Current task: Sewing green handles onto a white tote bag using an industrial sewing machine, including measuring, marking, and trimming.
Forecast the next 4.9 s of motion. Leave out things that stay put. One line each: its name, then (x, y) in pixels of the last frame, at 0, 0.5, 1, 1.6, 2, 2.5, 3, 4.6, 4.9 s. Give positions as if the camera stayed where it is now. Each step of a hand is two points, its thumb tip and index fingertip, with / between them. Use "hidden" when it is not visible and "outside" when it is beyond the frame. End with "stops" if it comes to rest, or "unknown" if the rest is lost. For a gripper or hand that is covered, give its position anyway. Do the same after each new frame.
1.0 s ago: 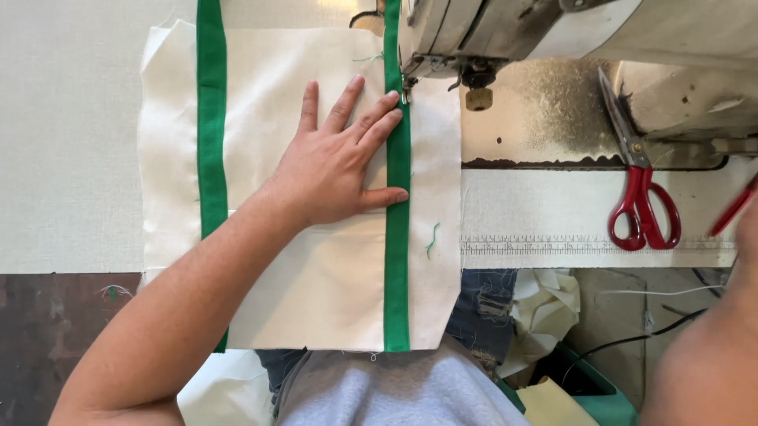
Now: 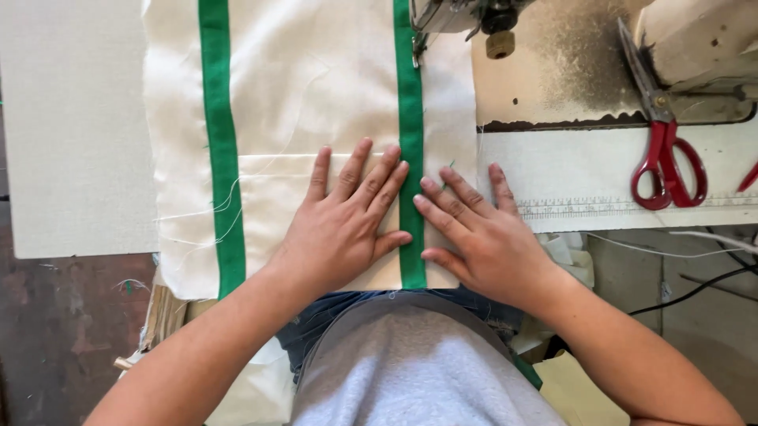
white tote bag panel with green handles: (313, 133) (311, 110) (309, 63) (309, 60) (307, 33) outside outside outside outside
left hand: (413, 238)/(408, 164) (415, 227)/(412, 142) (417, 183)/(413, 89) (420, 202)/(413, 102) (420, 171)/(413, 78) (417, 113)/(407, 23) (415, 73)/outside outside (192, 52)/outside
right hand: (422, 254)/(415, 200) (418, 231)/(411, 174) (425, 175)/(436, 100) (450, 234)/(428, 205) (448, 207)/(426, 174) (447, 151)/(422, 122) (509, 95)/(501, 73) unknown

